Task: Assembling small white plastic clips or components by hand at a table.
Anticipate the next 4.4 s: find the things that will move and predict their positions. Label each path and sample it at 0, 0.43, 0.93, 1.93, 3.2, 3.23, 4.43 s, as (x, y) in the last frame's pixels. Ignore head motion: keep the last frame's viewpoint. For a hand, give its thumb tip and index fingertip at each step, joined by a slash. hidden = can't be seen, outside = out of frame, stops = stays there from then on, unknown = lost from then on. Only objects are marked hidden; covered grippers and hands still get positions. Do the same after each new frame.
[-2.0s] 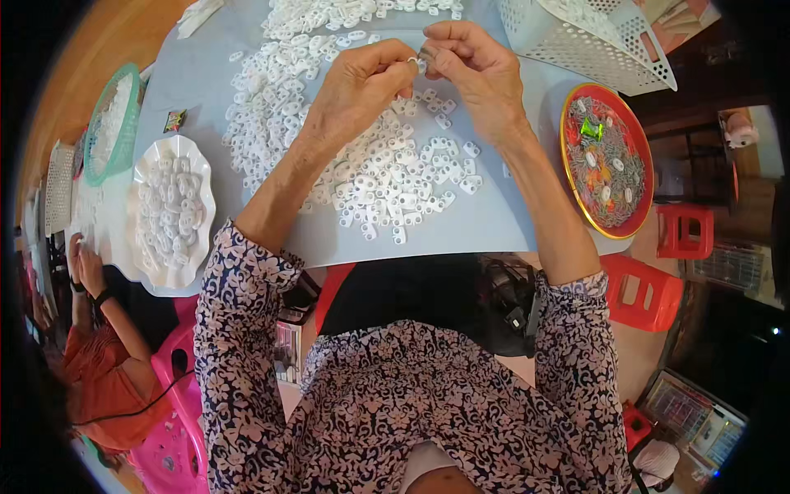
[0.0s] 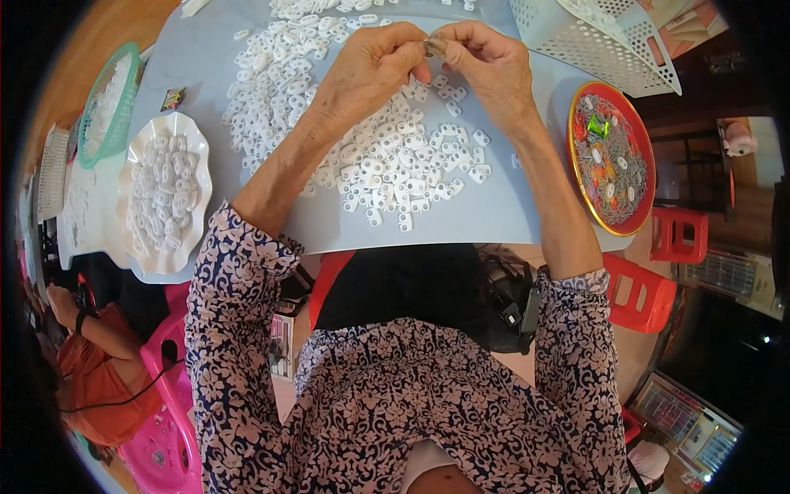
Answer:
white plastic two-hole insert: (427, 44) (431, 41) (432, 41) hidden (450, 31) (452, 31) (426, 29)
left hand: (422, 47)/(426, 66) (423, 45)/(428, 61) (427, 51)/(425, 66) (367, 17)/(368, 13) (416, 45)/(417, 46) (418, 43)/(420, 45) (411, 26)/(419, 44)
right hand: (439, 41)/(436, 45) (440, 38)/(438, 38) (439, 37)/(441, 49) (449, 32)/(440, 34) (458, 28)/(445, 28) (458, 27)/(445, 29) (438, 52)/(440, 27)

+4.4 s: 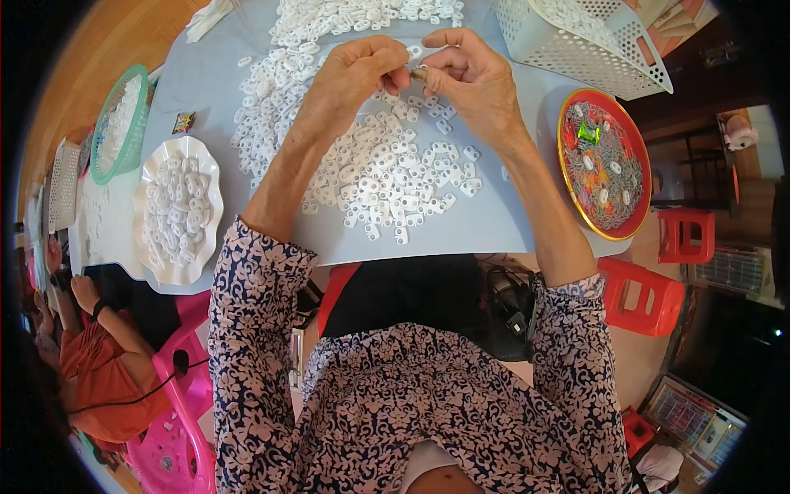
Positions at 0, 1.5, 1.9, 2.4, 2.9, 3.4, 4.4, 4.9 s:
left hand: (399, 51)/(408, 67) (402, 60)/(397, 86) (405, 62)/(397, 85) (406, 55)/(404, 75) (410, 52)/(414, 69) (408, 53)/(413, 69) (400, 54)/(395, 75) (404, 59)/(399, 82)
right hand: (426, 73)/(426, 49) (412, 83)/(413, 55) (412, 82)/(419, 57) (420, 68)/(417, 47) (425, 65)/(422, 45) (426, 63)/(422, 47) (414, 76)/(415, 45) (414, 81)/(416, 55)

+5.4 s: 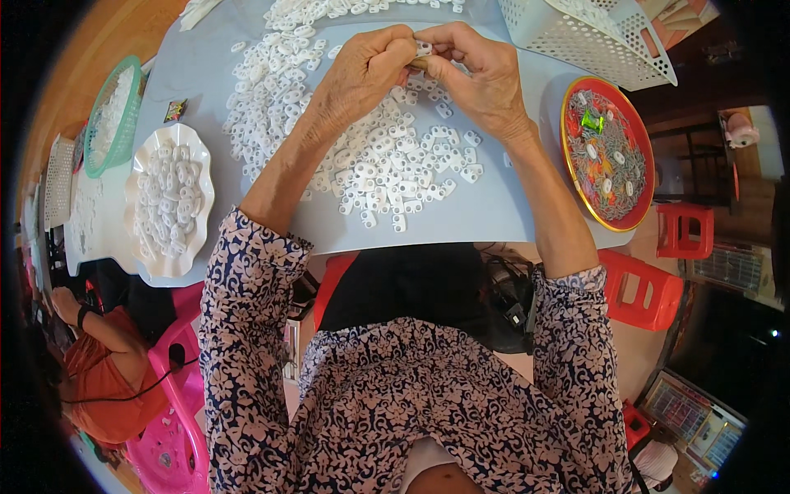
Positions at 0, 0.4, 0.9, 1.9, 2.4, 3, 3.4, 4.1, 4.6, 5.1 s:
white plastic two-hole insert: (423, 48) (424, 47) (429, 45) outside hidden hidden hidden hidden hidden hidden
white oval plastic shell: (422, 53) (423, 51) (429, 47) outside hidden hidden hidden hidden hidden hidden
white plastic two-hole insert: hidden hidden hidden hidden (395, 35) (390, 45) (389, 33) (346, 26) (321, 23) (317, 27)
left hand: (407, 44)/(407, 68) (409, 44)/(405, 67) (411, 43)/(410, 67) (338, 17)/(351, 24) (305, 2)/(322, 4) (355, 17)/(364, 24) (379, 38)/(389, 48) (320, 21)/(330, 25) (310, 19)/(314, 28) (310, 26)/(318, 27)
right hand: (420, 62)/(422, 41) (420, 62)/(426, 40) (426, 55)/(422, 41) outside (418, 23)/(412, 17) (401, 44)/(403, 38) (400, 34)/(401, 40) (386, 67)/(386, 72) (400, 111)/(414, 108) (399, 116)/(420, 115)

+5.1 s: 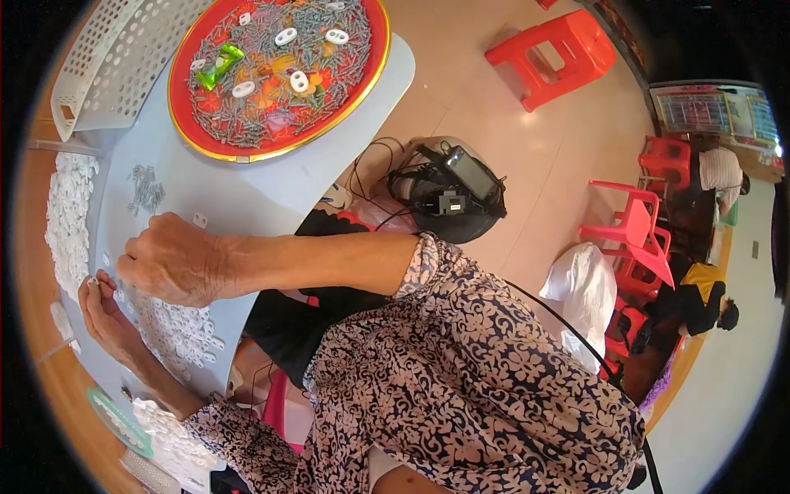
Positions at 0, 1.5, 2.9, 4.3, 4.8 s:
white plastic two-hole insert: (93, 280) (65, 332) (80, 296) (79, 293) (86, 287)
left hand: (91, 286)/(93, 277) (70, 330)/(71, 316) (85, 299)/(90, 286) (84, 296)/(87, 281) (89, 289)/(93, 273)
right hand: (152, 286)/(153, 272) (119, 267)/(115, 265) (133, 166)/(135, 162) (111, 236)/(108, 231) (120, 230)/(117, 218)

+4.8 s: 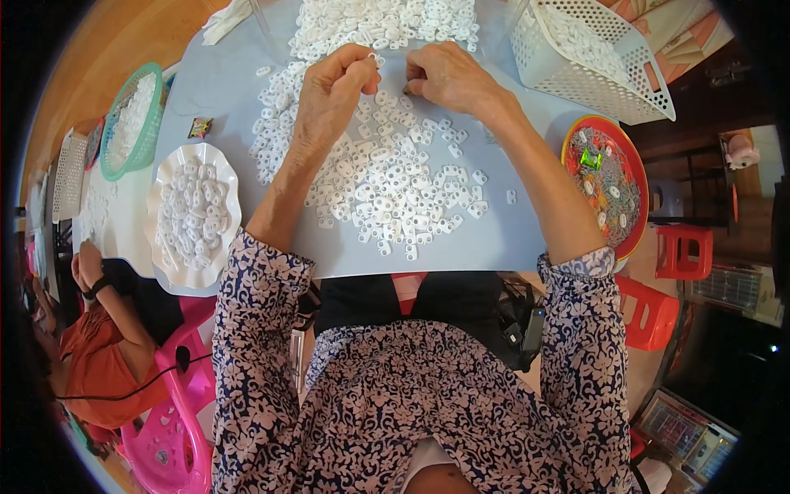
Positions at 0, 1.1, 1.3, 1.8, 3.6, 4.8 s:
white plastic two-hole insert: (375, 58) (353, 68) (349, 70) (360, 78) (357, 72) (410, 97)
left hand: (369, 62)/(380, 64) (364, 70)/(372, 73) (343, 69)/(351, 68) (352, 82)/(359, 82) (343, 76)/(348, 66) (400, 102)/(407, 105)
right hand: (413, 86)/(421, 80) (452, 108)/(451, 108) (432, 107)/(423, 99) (438, 116)/(439, 111) (464, 111)/(466, 100) (437, 86)/(427, 66)

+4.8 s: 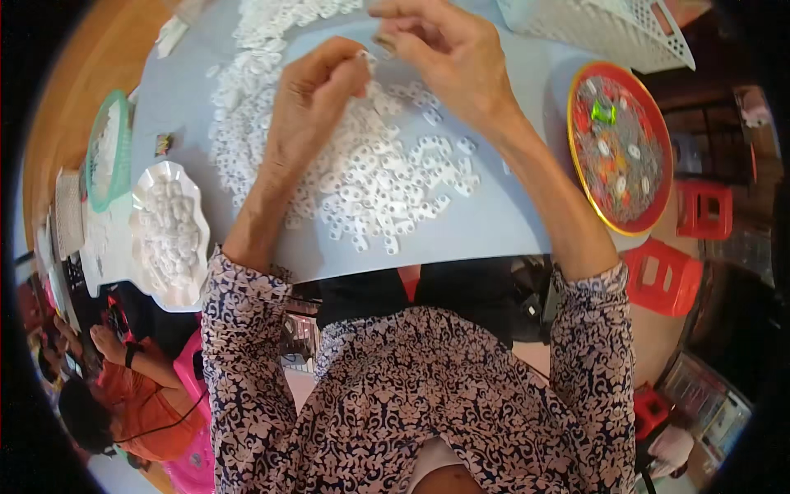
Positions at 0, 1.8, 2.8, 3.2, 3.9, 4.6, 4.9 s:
white plastic two-hole insert: (368, 57) (388, 52) (406, 37) (393, 45) (390, 48) (387, 44) (394, 38)
white oval plastic shell: hidden hidden hidden hidden (363, 44) (373, 49) (378, 52)
left hand: (356, 65)/(367, 67) (381, 66)/(388, 76) (325, 49)/(325, 50) (341, 69)/(337, 70) (357, 47)/(362, 51) (361, 44)/(377, 43) (374, 47)/(376, 50)
right hand: (393, 36)/(378, 15) (399, 44)/(397, 50) (408, 35)/(406, 36) (399, 44)/(398, 46) (400, 44)/(390, 44) (398, 38)/(380, 38) (412, 28)/(388, 37)

